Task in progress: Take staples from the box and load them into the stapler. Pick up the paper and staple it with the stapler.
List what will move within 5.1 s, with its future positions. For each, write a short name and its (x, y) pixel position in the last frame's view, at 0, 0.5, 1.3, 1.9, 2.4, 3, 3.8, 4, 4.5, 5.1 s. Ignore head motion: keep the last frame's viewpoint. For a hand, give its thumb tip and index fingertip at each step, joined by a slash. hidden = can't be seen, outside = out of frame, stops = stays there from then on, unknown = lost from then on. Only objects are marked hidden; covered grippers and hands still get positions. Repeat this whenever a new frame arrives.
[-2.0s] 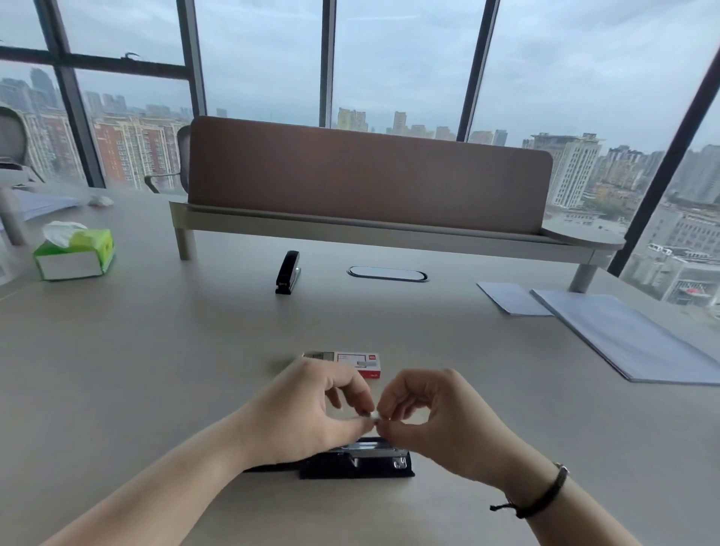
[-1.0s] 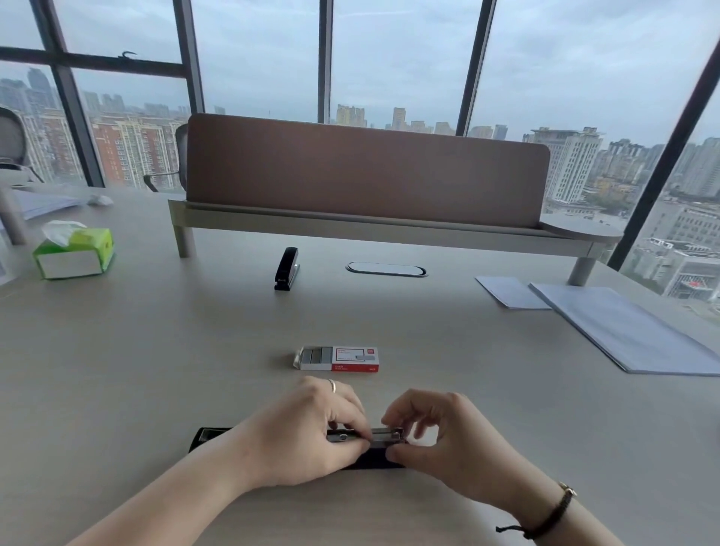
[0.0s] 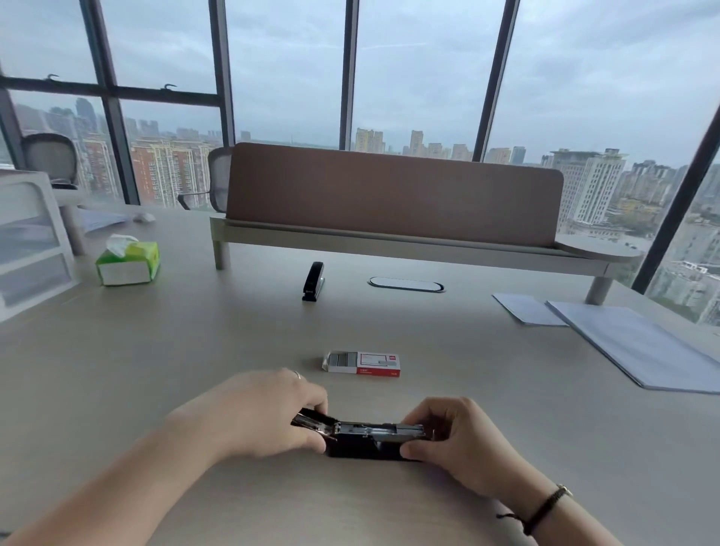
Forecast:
black stapler: (360, 439) (373, 436) (390, 428) (388, 431) (380, 439) stops
small white paper sheet: (529, 310) (529, 310) (529, 310) (529, 310) (529, 310) (529, 310) (521, 295) (508, 282) (495, 311) (473, 422)
left hand: (331, 450)/(327, 422) (375, 425)/(384, 361) (400, 447)/(392, 422) (402, 450)/(393, 426) (421, 376)/(419, 377) (487, 295)/(490, 295) (517, 291)/(515, 301) (508, 283)/(516, 286) (473, 299)/(483, 317) (443, 377)/(401, 401)
right hand: (400, 453)/(401, 434) (403, 455)/(407, 437) (411, 416)/(404, 414) (409, 425)/(403, 423) (426, 388)/(423, 387) (532, 310)/(541, 306) (536, 312)/(536, 315) (519, 303)/(518, 309) (508, 303)/(510, 289) (480, 409)/(468, 407)

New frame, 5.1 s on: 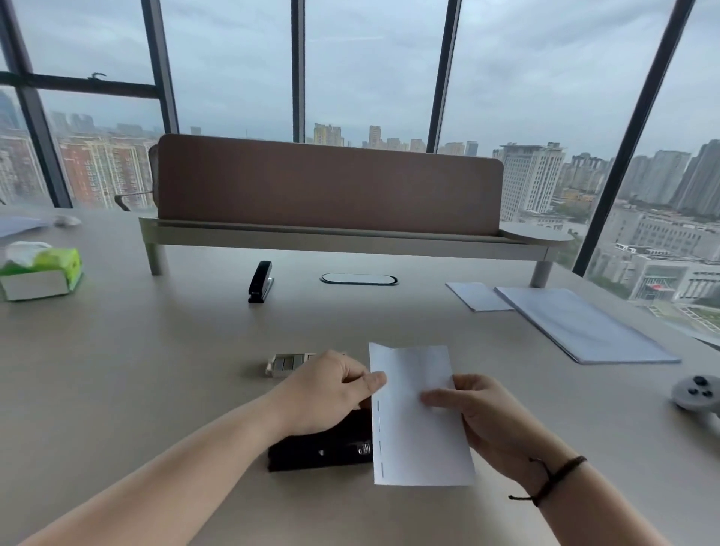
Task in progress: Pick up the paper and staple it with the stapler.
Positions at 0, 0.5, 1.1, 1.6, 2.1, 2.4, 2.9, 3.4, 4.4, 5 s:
black stapler: (324, 448) (330, 447) (333, 451) (336, 453) (335, 454) (338, 457) (341, 458) (340, 455) (360, 445) (360, 445)
small white paper sheet: (419, 415) (424, 456) (414, 459) (414, 460) (416, 461) (417, 463) (417, 462) (416, 462) (435, 346) (574, 403)
left hand: (385, 374)/(343, 402) (381, 371)/(350, 401) (382, 387)/(345, 405) (380, 387)/(347, 408) (380, 387)/(347, 408) (379, 388)/(350, 414) (380, 389)/(356, 417) (380, 385)/(351, 410) (390, 361)/(398, 372) (521, 416)/(527, 415)
right hand: (424, 402)/(413, 401) (428, 443)/(417, 439) (420, 447)/(408, 438) (416, 446)/(405, 438) (417, 448)/(405, 440) (417, 446)/(406, 439) (416, 439)/(405, 438) (416, 445)/(421, 376) (469, 363)/(470, 386) (608, 428)/(613, 449)

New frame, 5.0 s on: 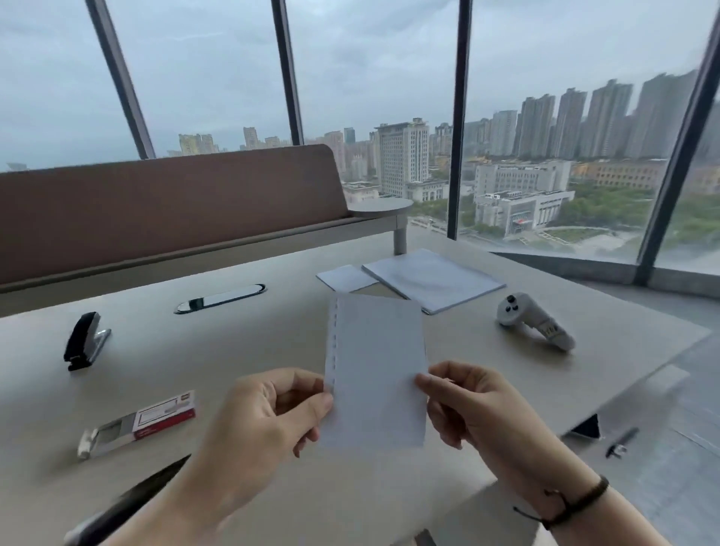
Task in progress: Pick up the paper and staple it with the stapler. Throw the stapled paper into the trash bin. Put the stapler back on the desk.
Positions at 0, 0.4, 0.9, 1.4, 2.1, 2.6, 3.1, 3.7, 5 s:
black stapler: (130, 503) (130, 503) (130, 503) (130, 503) (130, 503) (130, 503) (125, 520) (116, 540) (104, 331)
small white paper sheet: (375, 371) outside outside outside outside hidden hidden hidden hidden
left hand: (329, 404)/(338, 399) outside outside outside (714, 503)/(718, 508) (216, 421)/(218, 430) (126, 530)/(137, 493) (103, 514)/(99, 499) (100, 323)/(106, 335)
right hand: (414, 380)/(419, 398) outside outside outside (700, 524)/(695, 520) (250, 489)/(258, 459) (149, 521)/(164, 485) (127, 520)/(138, 495) (119, 328)/(109, 331)

